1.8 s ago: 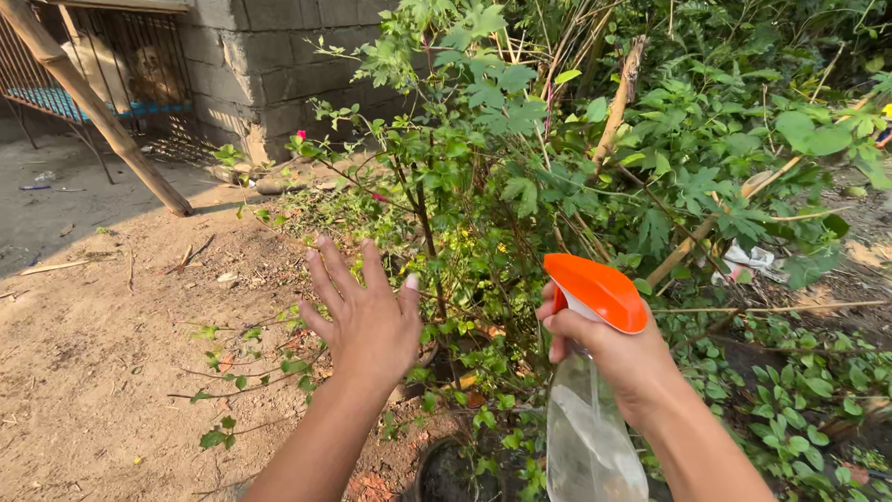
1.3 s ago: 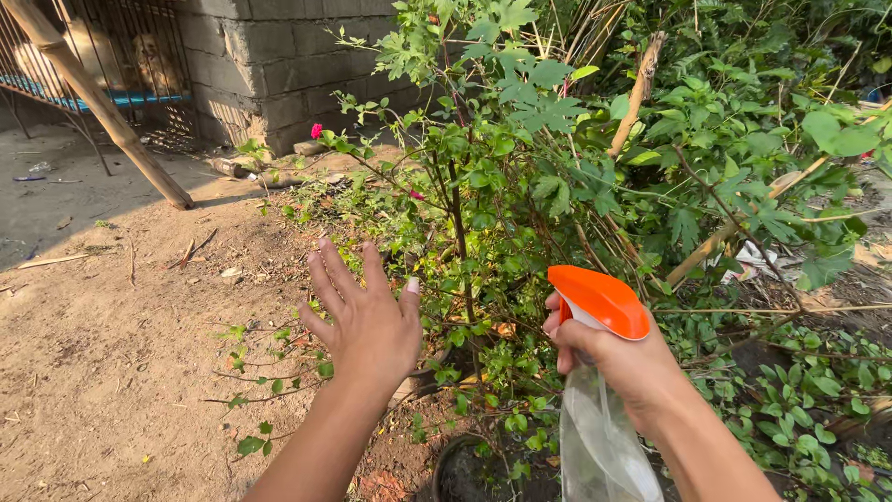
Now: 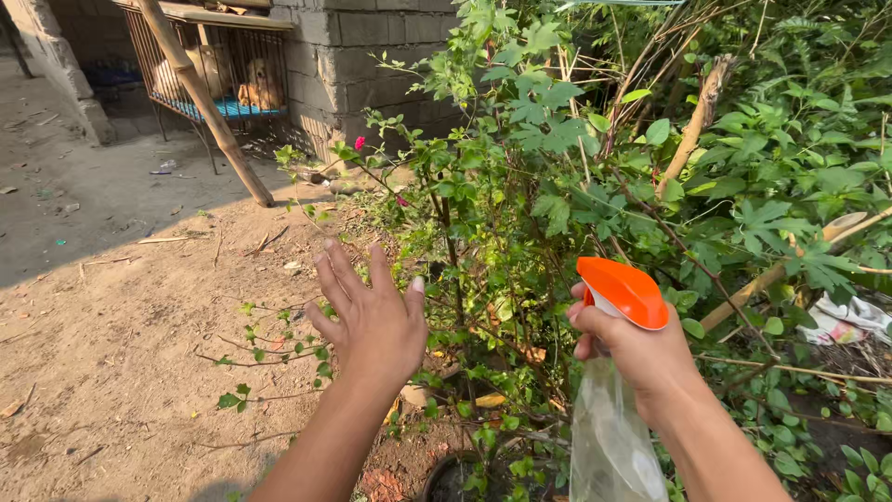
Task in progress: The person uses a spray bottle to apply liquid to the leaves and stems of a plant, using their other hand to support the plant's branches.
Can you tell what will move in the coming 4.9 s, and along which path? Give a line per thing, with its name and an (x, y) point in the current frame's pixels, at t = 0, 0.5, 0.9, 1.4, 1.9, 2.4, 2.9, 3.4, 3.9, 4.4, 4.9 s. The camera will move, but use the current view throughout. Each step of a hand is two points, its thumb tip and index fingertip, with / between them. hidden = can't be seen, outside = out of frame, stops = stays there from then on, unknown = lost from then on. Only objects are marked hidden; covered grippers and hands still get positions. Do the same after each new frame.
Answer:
clear spray bottle with orange trigger head: (612, 383) (636, 393) (650, 398) (661, 390) (650, 391) (641, 378) (616, 354) (577, 339) (564, 332) (575, 339) (572, 334)
left hand: (414, 284)/(371, 248) (443, 295)/(395, 257) (450, 316)/(396, 279) (453, 318)/(401, 281) (442, 331)/(388, 290) (461, 313)/(408, 272) (434, 312)/(376, 273) (418, 311)/(359, 275) (411, 309)/(354, 277) stops
right hand: (580, 316)/(577, 294) (600, 329)/(599, 309) (614, 328)/(612, 309) (623, 327)/(619, 308) (613, 327)/(610, 308) (610, 315)/(604, 286) (591, 296)/(591, 262) (551, 297)/(547, 275) (546, 287)/(545, 257) (554, 289)/(556, 261) (552, 286)/(554, 251)

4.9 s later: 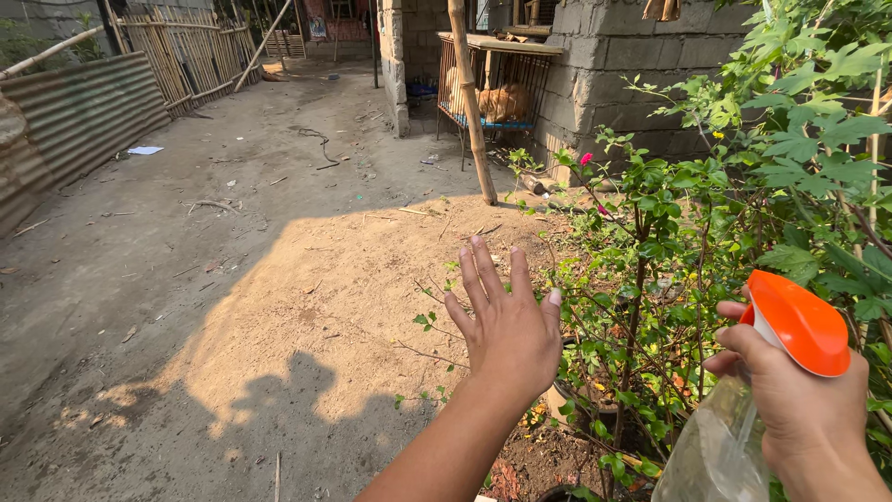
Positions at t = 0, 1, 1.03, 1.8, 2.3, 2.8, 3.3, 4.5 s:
clear spray bottle with orange trigger head: (740, 395) (738, 392) (737, 393) (742, 389) (728, 399) (728, 419) (721, 408) (652, 369)
left hand: (553, 295)/(512, 250) (554, 296)/(511, 252) (554, 297)/(511, 252) (555, 300)/(508, 250) (547, 306)/(498, 257) (554, 309)/(504, 257) (553, 306)/(509, 254) (555, 277)/(532, 225)
right hand: (730, 330)/(751, 292) (708, 326)/(733, 303) (706, 326)/(732, 302) (718, 324)/(741, 298) (708, 338)/(724, 312) (711, 340)/(722, 317) (711, 329)/(728, 302) (655, 307)/(676, 292)

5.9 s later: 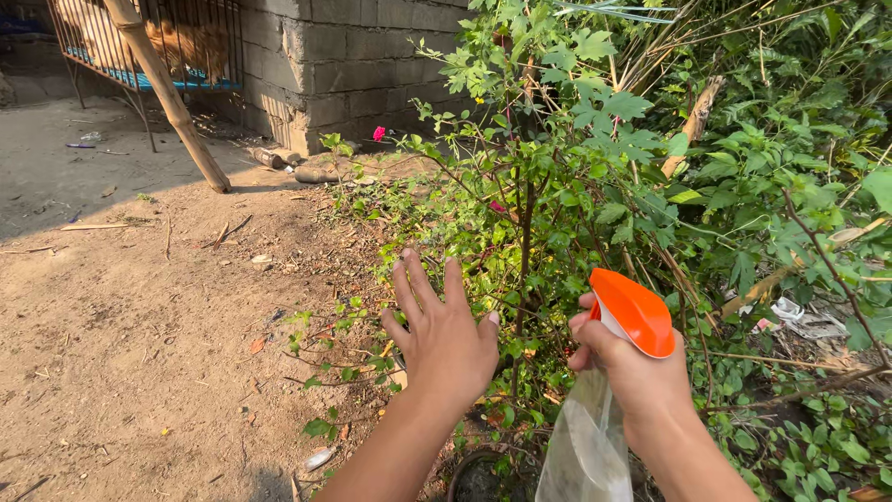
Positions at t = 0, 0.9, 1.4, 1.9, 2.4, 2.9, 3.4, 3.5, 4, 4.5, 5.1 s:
clear spray bottle with orange trigger head: (599, 390) (594, 383) (595, 383) (643, 386) (666, 381) (673, 387) (684, 395) (682, 398) (665, 384) (655, 377) (668, 373)
left hand: (491, 320)/(445, 257) (501, 317)/(457, 252) (511, 312)/(463, 249) (551, 319)/(506, 256) (568, 314)/(525, 254) (573, 310)/(529, 252) (581, 311)/(533, 257) (579, 309)/(531, 252) (563, 306)/(514, 248) (538, 309)/(488, 253) (545, 303)/(494, 250)
right hand: (581, 331)/(585, 305) (577, 316)/(585, 295) (580, 319)/(581, 287) (622, 323)/(619, 301) (644, 323)/(638, 293) (644, 328)/(638, 306) (652, 340)/(642, 312) (645, 341)/(637, 317) (637, 328)/(628, 289) (624, 323)/(617, 307) (637, 313)/(626, 295)

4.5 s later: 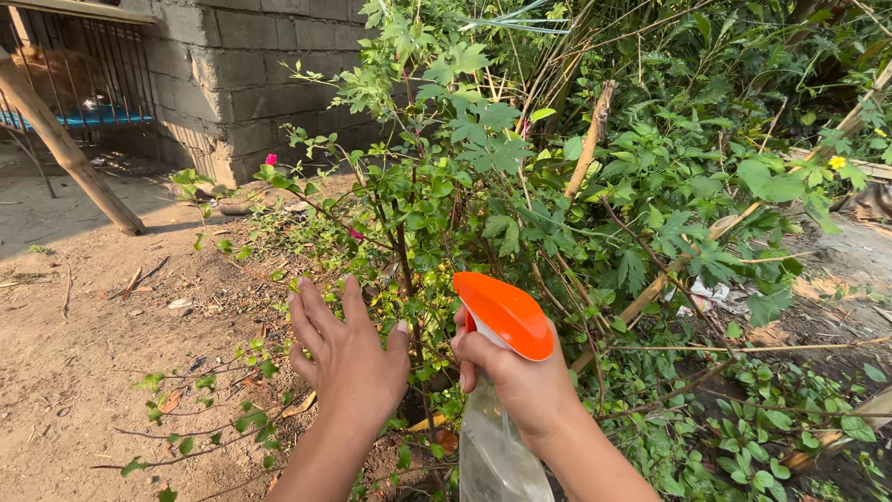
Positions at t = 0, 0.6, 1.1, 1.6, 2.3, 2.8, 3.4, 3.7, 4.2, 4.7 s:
clear spray bottle with orange trigger head: (495, 393) (506, 387) (522, 384) (569, 408) (608, 446) (616, 435) (614, 429) (609, 427) (616, 419) (615, 411)
left hand: (400, 331)/(344, 278) (408, 324)/(349, 274) (414, 328)/(350, 275) (428, 350)/(359, 294) (441, 391)/(363, 343) (444, 390)/(367, 336) (453, 376)/(377, 320) (449, 374)/(373, 320) (452, 362)/(377, 315) (460, 355)/(388, 307)
right hand: (460, 340)/(458, 322) (469, 328)/(466, 308) (486, 336)/(478, 303) (528, 349)/(520, 323) (574, 375)/(554, 330) (578, 353)/(558, 316) (570, 367)/(558, 345) (564, 371)/(551, 346) (579, 350)/(569, 326) (582, 342)/(571, 310)

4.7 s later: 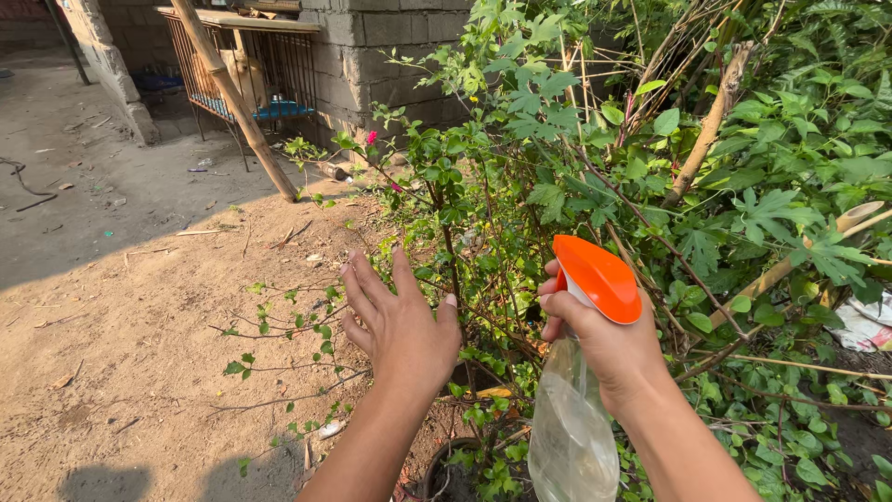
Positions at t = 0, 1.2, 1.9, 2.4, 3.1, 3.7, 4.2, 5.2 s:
clear spray bottle with orange trigger head: (574, 371) (608, 376) (583, 359) (544, 359) (445, 339) (453, 341) (447, 346) (448, 347)
left hand: (449, 302)/(391, 252) (468, 300)/(416, 250) (562, 374)/(541, 256) (579, 341)/(538, 253) (488, 299)/(447, 275) (503, 309)/(465, 266) (492, 314)/(451, 271) (490, 307)/(444, 258)
right hand: (549, 301)/(550, 272) (580, 299)/(581, 279) (557, 264)/(570, 249) (500, 277)/(508, 285) (563, 298)/(620, 238) (589, 288)/(650, 238) (580, 297)/(636, 244) (572, 309)/(624, 258)

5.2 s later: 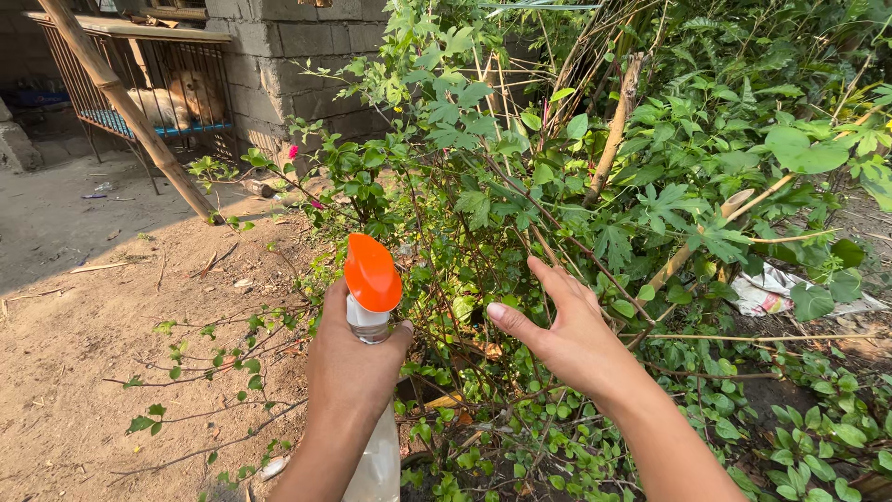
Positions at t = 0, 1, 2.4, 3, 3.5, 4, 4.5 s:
clear spray bottle with orange trigger head: (369, 368) (389, 359) (383, 383) (376, 388) (397, 372) (438, 364) (507, 347)
left hand: (410, 322)/(360, 277) (432, 322)/(396, 284) (423, 347)/(393, 303) (419, 348)/(380, 299) (439, 291)/(396, 263) (483, 288)/(440, 248) (413, 282)/(373, 254)
right hand: (491, 314)/(537, 259) (494, 310)/(536, 258) (482, 319)/(513, 263) (479, 329)/(508, 269) (434, 375)/(441, 273) (418, 352)/(421, 293) (473, 294)/(478, 279)

